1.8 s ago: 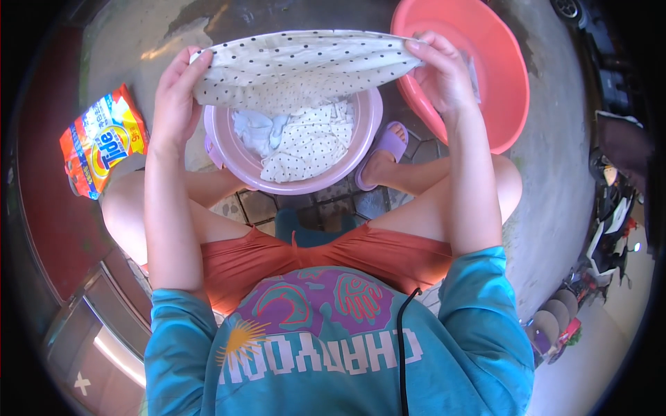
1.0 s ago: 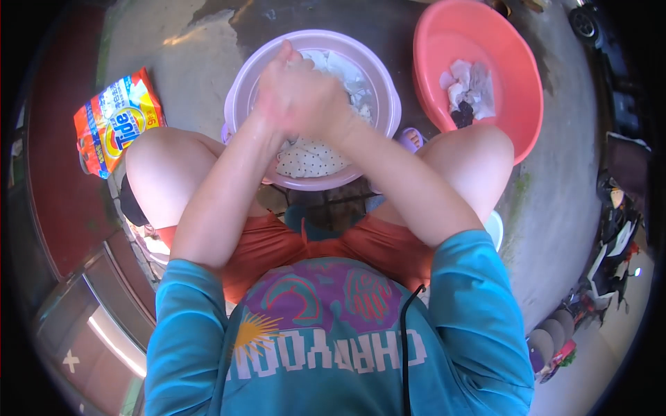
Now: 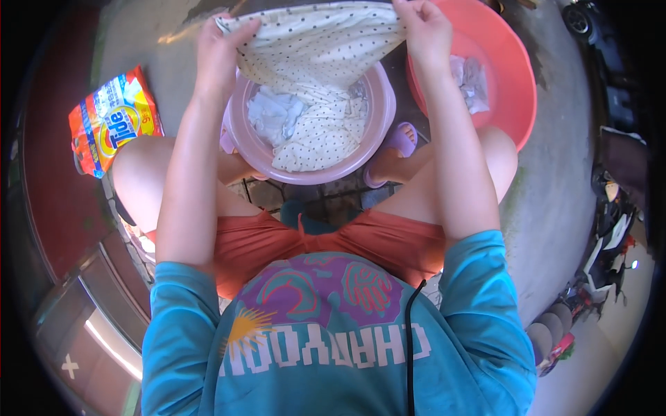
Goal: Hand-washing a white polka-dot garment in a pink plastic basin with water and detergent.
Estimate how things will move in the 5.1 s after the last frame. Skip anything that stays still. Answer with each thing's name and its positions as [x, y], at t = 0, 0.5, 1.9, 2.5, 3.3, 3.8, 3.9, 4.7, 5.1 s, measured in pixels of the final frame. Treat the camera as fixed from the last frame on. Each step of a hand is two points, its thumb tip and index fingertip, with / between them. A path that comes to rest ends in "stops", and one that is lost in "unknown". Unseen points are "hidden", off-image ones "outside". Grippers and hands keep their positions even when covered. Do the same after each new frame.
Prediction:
white polka-dot garment: [321, 78] [316, 94] [307, 103] [284, 82] [302, 85] [317, 100] [313, 100] [284, 86] [296, 89]
left hand: [244, 10]/[243, 13] [243, 63]/[233, 59] [258, 82]/[281, 71] [305, 91]/[323, 97] [319, 89]/[341, 91] [286, 69]/[300, 69] [286, 73]/[298, 73] [302, 91]/[322, 97] [315, 88]/[334, 94]
right hand: outside/[403, 16] [368, 27]/[376, 31] [353, 89]/[342, 71] [296, 111]/[308, 123] [360, 65]/[354, 79] [372, 111]/[371, 101] [353, 113]/[350, 95] [301, 111]/[310, 113] [328, 84]/[330, 98]

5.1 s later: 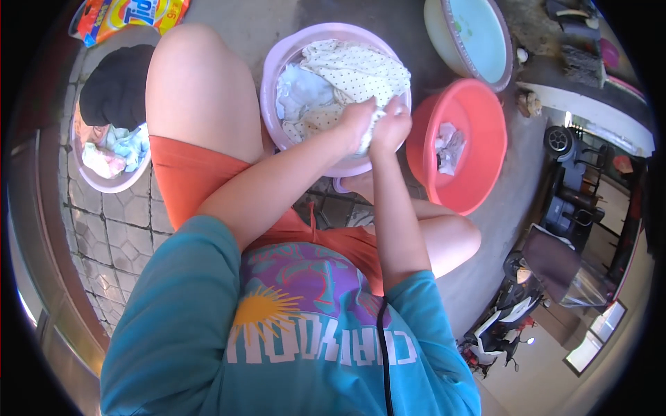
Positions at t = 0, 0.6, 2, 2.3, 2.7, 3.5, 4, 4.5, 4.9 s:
white polka-dot garment: [352, 85] [373, 110] [383, 121] [375, 105] [351, 74] stops
left hand: [367, 95]/[372, 107] [374, 70]/[380, 63] [389, 97]/[387, 87] [371, 63]/[372, 68] [364, 86]/[371, 98] [368, 90]/[370, 103] [363, 97]/[363, 102] [367, 94]/[373, 101] [378, 95]/[385, 102]
right hand: [386, 100]/[380, 111] [425, 121]/[399, 115] [466, 125]/[448, 124] [417, 135]/[411, 135] [372, 104]/[370, 110] [355, 111]/[356, 117] [358, 106]/[358, 115] [373, 107]/[371, 114] [395, 97]/[392, 96]

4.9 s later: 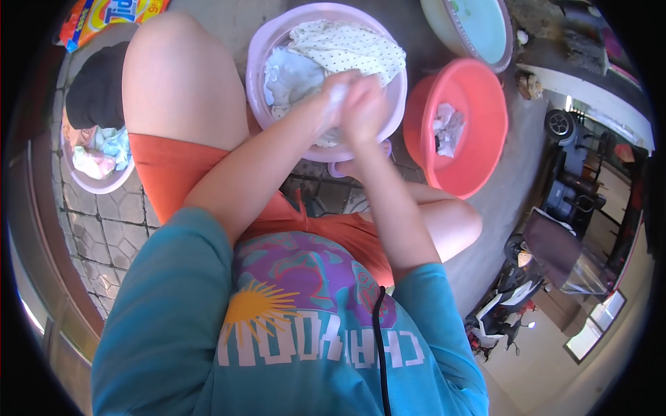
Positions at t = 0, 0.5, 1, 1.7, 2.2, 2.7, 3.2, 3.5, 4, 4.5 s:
white polka-dot garment: [346, 58] [369, 88] [381, 99] [391, 121] [376, 92] [392, 106] [357, 57] [344, 63] [340, 56] [341, 58]
left hand: [371, 76]/[379, 83] [371, 59]/[374, 70] [380, 120]/[382, 114] [407, 89]/[407, 84] [392, 47]/[394, 31] [393, 67]/[395, 68] [379, 61]/[383, 80] [371, 77]/[378, 91] [366, 81]/[370, 96] [363, 76]/[365, 93]
right hand: [390, 77]/[387, 77] [430, 77]/[417, 80] [495, 122]/[488, 109] [483, 118]/[473, 109] [410, 125]/[407, 111] [449, 125]/[441, 114] [363, 97]/[371, 98] [373, 85]/[367, 96] [358, 88]/[355, 101] [352, 86]/[351, 98]

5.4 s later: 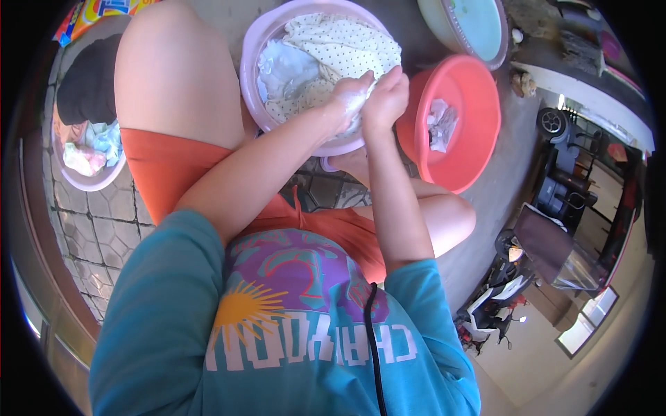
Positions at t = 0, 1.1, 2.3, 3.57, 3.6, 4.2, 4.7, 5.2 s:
white polka-dot garment: [338, 60] [337, 44] [344, 64] [437, 62] [437, 61] [412, 67] [402, 62] [411, 60]
left hand: [363, 68]/[371, 91] [370, 50]/[377, 65] [373, 72]/[385, 89] outside outside [370, 53]/[360, 43] outside [344, 15]/outside
right hand: [382, 72]/[374, 76] [360, 104]/[369, 103] [385, 69]/[379, 80] [520, 70]/[508, 64] [519, 70]/[508, 65] [478, 63]/[476, 57] [431, 110]/[435, 111] [452, 90]/[462, 88]

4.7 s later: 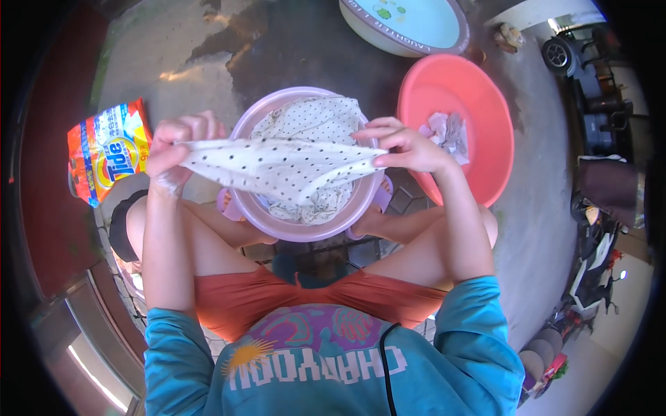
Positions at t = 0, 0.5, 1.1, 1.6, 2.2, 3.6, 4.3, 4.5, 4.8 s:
white polka-dot garment: [302, 161] [324, 141] [327, 140] [311, 139] [303, 187] [302, 193] [308, 172] [305, 176] [307, 171]
left hand: [191, 151]/[189, 158] [246, 147]/[222, 138] [255, 130]/[251, 119] [240, 81]/[261, 79] [275, 78]/[289, 88] [284, 77]/[298, 86] [299, 77]/[303, 89] [300, 74]/[308, 84] [294, 73]/[305, 83]
right hand: [383, 165]/[392, 161] [393, 131]/[404, 120] [410, 120]/[418, 119] [353, 125]/[349, 126] [292, 61]/[297, 80] [285, 98]/[290, 96] [303, 80]/[303, 82] [282, 107]/[288, 116] [309, 73]/[312, 78]

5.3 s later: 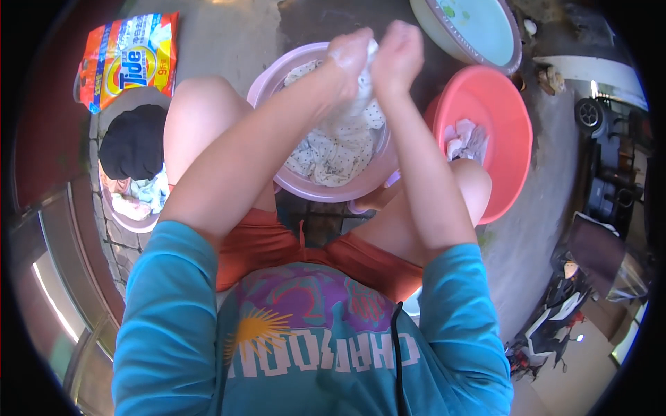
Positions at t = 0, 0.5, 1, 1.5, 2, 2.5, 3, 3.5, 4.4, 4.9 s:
white polka-dot garment: [343, 127] [350, 126] [344, 129] [344, 132] [337, 130] [342, 134] [342, 132] [352, 75] [348, 79] [354, 85]
left hand: [362, 22]/[375, 36] [375, 25]/[384, 36] [381, 28]/[387, 38] [373, 28]/[384, 37] [374, 29]/[382, 39] [381, 29]/[388, 39] [379, 24]/[391, 37] outside outside [338, 16]/[338, 23]
right hand: [390, 25]/[389, 40] [367, 27]/[370, 40] [394, 26]/[392, 37] [395, 28]/[395, 42] [382, 27]/[379, 38] [391, 31]/[390, 45] [392, 26]/[391, 39] [462, 37]/[455, 50] [425, 89]/[428, 86] [435, 68]/[444, 70]

